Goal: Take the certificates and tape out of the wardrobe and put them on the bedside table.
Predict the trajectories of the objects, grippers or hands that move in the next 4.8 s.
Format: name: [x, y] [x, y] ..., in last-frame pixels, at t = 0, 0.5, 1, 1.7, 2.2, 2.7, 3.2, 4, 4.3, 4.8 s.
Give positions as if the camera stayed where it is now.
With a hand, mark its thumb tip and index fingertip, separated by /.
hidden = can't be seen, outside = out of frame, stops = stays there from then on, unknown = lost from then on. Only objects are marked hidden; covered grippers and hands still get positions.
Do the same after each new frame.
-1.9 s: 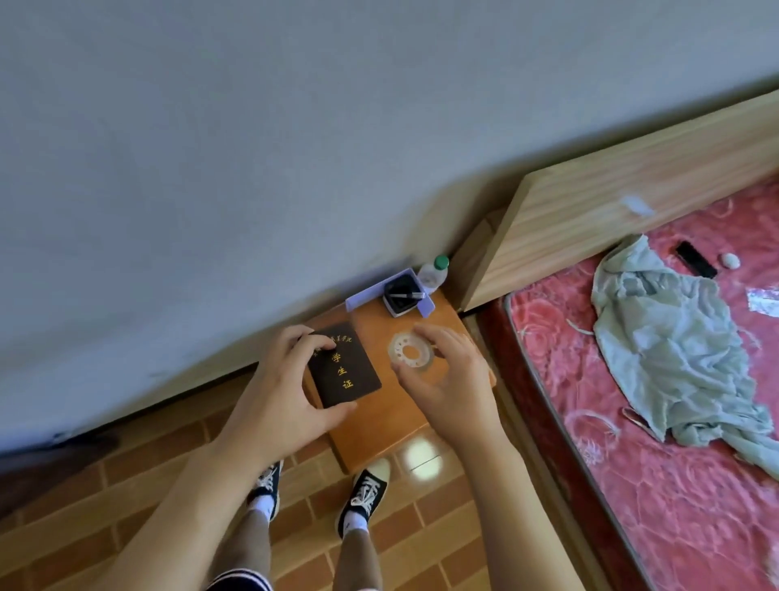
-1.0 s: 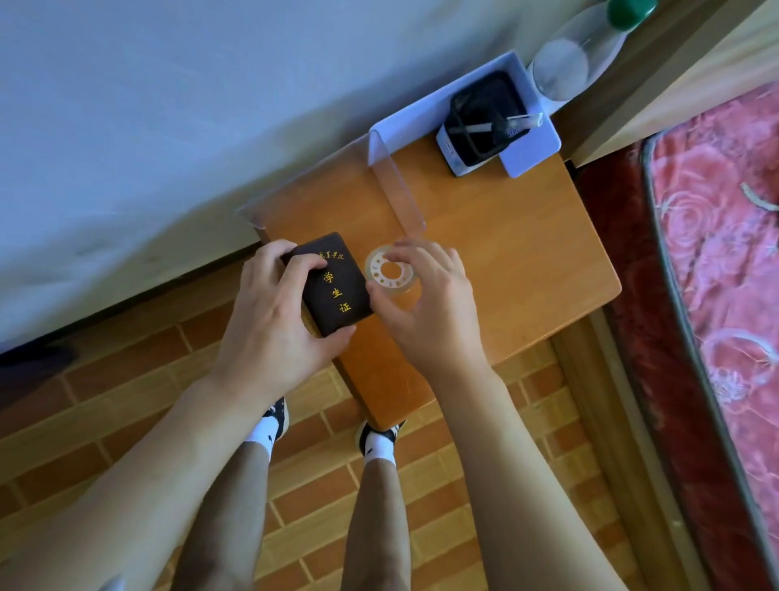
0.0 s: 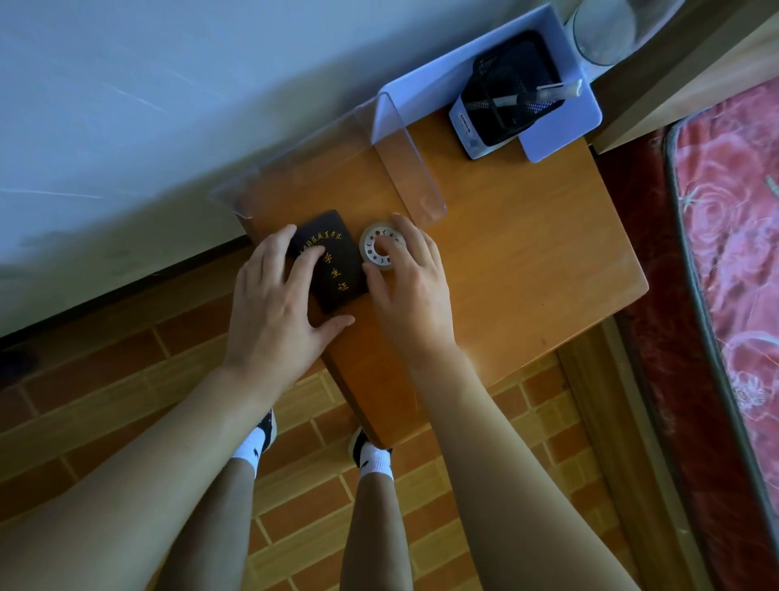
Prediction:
black student ID booklet with gold lettering: [326, 261] [328, 259] [323, 235] [321, 223] [321, 223] [321, 220] [341, 231] stops
roll of clear tape with white core: [383, 245] [383, 243] [373, 206] [366, 182] stops
left hand: [350, 315]/[317, 253] [338, 348]/[344, 296] [333, 327]/[343, 271] [310, 311]/[325, 259] [308, 310]/[325, 258] [312, 308]/[327, 254] [317, 318]/[330, 260] [434, 352]/[454, 225] unknown
right hand: [375, 265]/[383, 244] [374, 303]/[380, 265] [356, 268]/[370, 222] [371, 259]/[371, 215] [368, 257]/[367, 211] [366, 259]/[365, 213] [373, 277]/[373, 227] [543, 351]/[578, 260] unknown

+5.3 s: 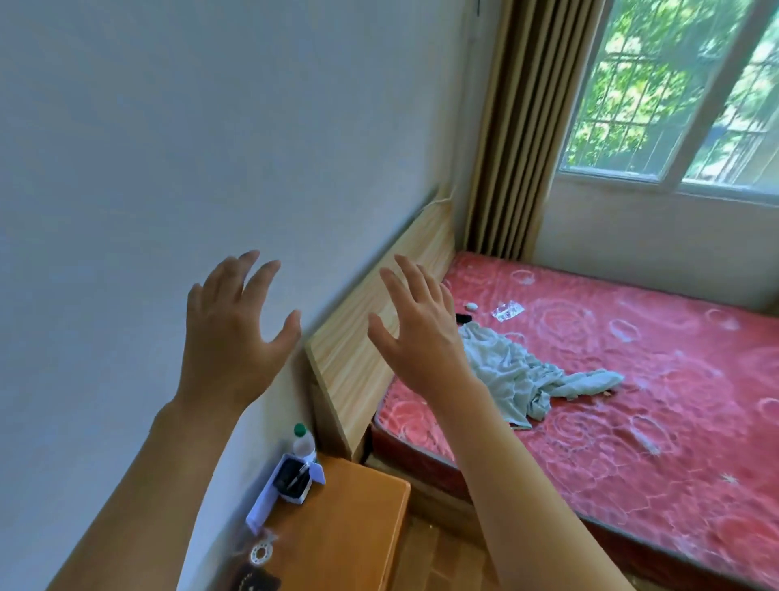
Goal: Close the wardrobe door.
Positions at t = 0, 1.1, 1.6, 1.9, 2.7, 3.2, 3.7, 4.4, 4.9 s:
left hand: [293, 310]/[272, 266] [619, 483]/[604, 239] unknown

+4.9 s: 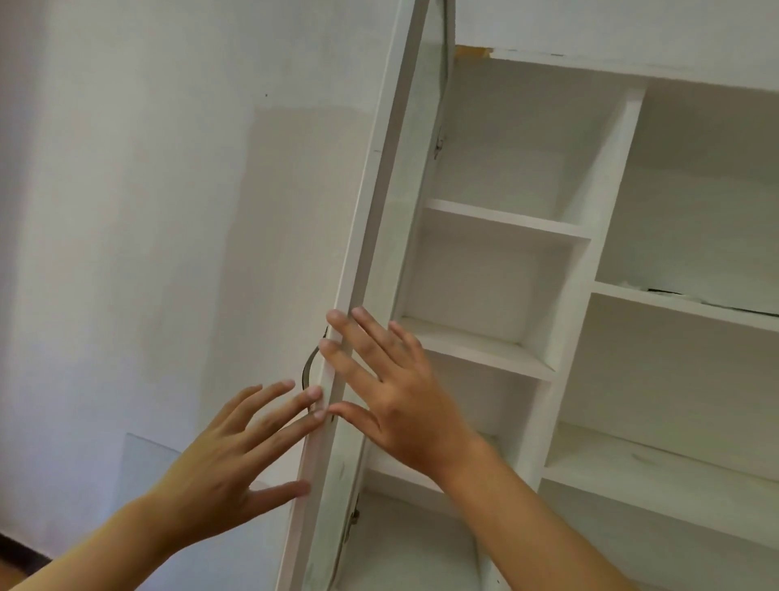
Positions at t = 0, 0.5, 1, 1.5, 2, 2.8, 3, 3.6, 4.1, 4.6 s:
white glass-panel wardrobe door with colorful stickers: [362, 317] [389, 345] [457, 357] [495, 344] [493, 348] [482, 345] [482, 347] [480, 351] [492, 352] [492, 352]
left hand: [311, 481]/[320, 401] [373, 504]/[383, 424] [486, 512]/[503, 445] [536, 467]/[557, 433] [539, 445]/[555, 419] [537, 421]/[540, 401] [536, 422]/[547, 400] [539, 425]/[544, 402] [547, 440]/[557, 411] [711, 529]/[723, 498]
right hand: [332, 395]/[331, 334] [398, 409]/[398, 351] [515, 427]/[518, 372] [568, 427]/[576, 380] [566, 415]/[571, 377] [559, 398]/[561, 366] [557, 399]/[560, 367] [565, 410]/[566, 369] [601, 427]/[600, 385] outside

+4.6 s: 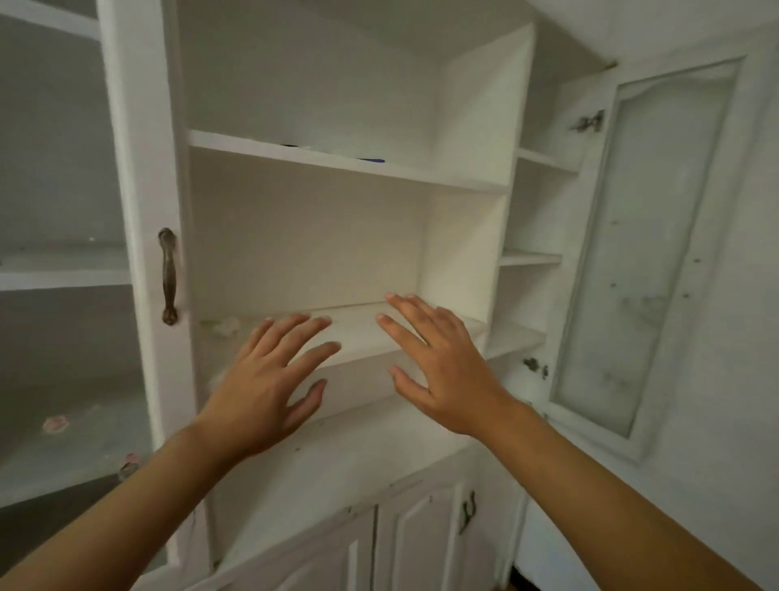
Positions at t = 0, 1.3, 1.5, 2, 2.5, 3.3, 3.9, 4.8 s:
white glass-panel wardrobe door with small pale stickers: [641, 250] [641, 250] [641, 250] [641, 250] [641, 250] [643, 263] [638, 267] [599, 258]
left hand: [323, 381]/[333, 345] [719, 345]/[710, 322] [711, 339]/[704, 321] [682, 316]/[680, 303] [692, 315]/[689, 296] [689, 314]/[698, 286] [678, 318]/[683, 290] [610, 311]/[609, 289]
right hand: [393, 364]/[384, 314] outside/[768, 327] [765, 352]/[751, 328] [717, 323]/[715, 304] [714, 314]/[711, 298] [691, 315]/[703, 283] [676, 317]/[687, 285] [614, 291]/[619, 267]

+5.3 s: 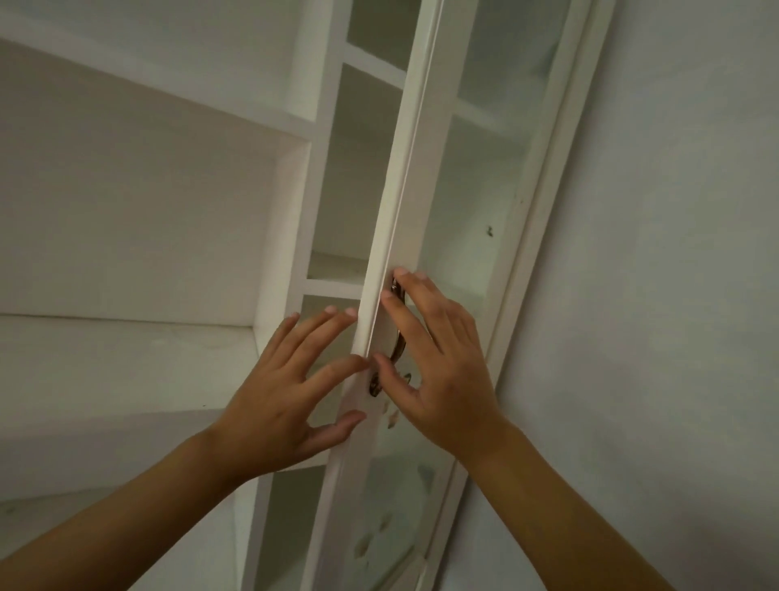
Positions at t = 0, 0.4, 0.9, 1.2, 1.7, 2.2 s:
white glass-panel wardrobe door with small pale stickers: [438, 280] [430, 280] [420, 272] stops
left hand: [365, 410]/[368, 355] [335, 386]/[342, 338] [309, 368]/[315, 317] [308, 366]/[314, 315] [308, 366]/[315, 314] [304, 357]/[310, 308]
right hand: [381, 343]/[396, 286] [354, 327]/[360, 276] [326, 308]/[331, 261] [324, 307]/[328, 260] [322, 307]/[328, 262] [318, 302]/[323, 258]

